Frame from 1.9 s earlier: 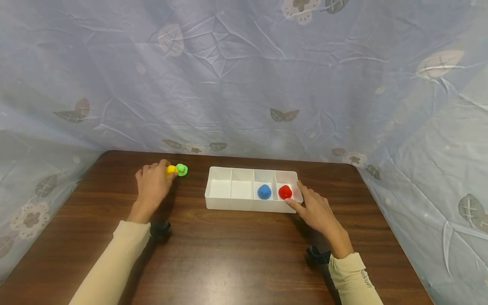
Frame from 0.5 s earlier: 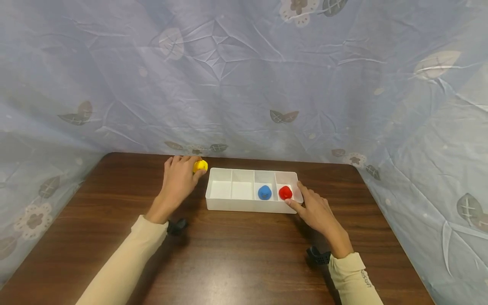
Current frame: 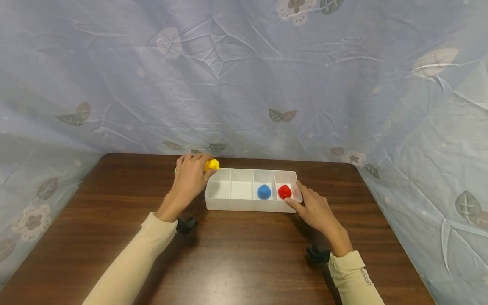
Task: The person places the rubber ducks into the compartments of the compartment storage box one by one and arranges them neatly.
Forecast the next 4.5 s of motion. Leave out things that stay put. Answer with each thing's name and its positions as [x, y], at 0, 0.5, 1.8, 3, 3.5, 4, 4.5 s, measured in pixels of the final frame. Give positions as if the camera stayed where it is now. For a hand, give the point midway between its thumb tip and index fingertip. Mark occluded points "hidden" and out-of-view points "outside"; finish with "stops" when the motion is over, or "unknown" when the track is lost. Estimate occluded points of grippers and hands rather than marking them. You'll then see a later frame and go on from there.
yellow rubber duck: [213, 165] [227, 167] [243, 179] [247, 184] [247, 183] [243, 191] [243, 191]
left hand: [215, 165] [229, 167] [244, 178] [249, 184] [249, 183] [246, 183] [243, 187]

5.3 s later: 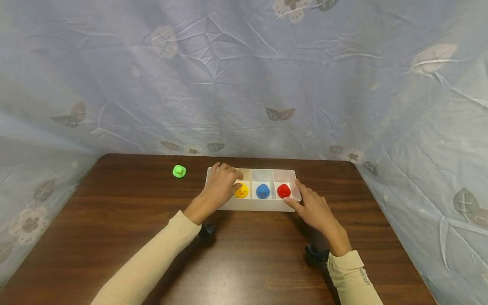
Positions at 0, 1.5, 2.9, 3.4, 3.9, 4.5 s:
left hand: [241, 182] [205, 176] [180, 171] stops

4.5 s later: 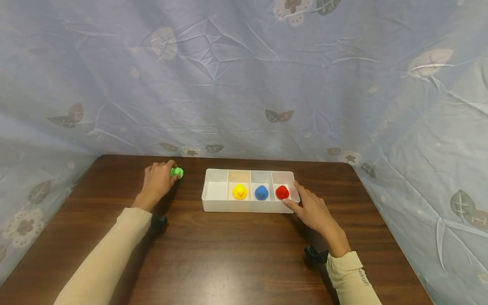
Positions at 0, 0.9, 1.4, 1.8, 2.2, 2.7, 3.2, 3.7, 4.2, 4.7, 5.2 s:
green rubber duck: [177, 173] [185, 168] [195, 166] [200, 167] [207, 171] [214, 178] [217, 186] [220, 189] stops
left hand: [177, 171] [185, 166] [195, 165] [201, 167] [208, 171] [215, 179] [219, 186] stops

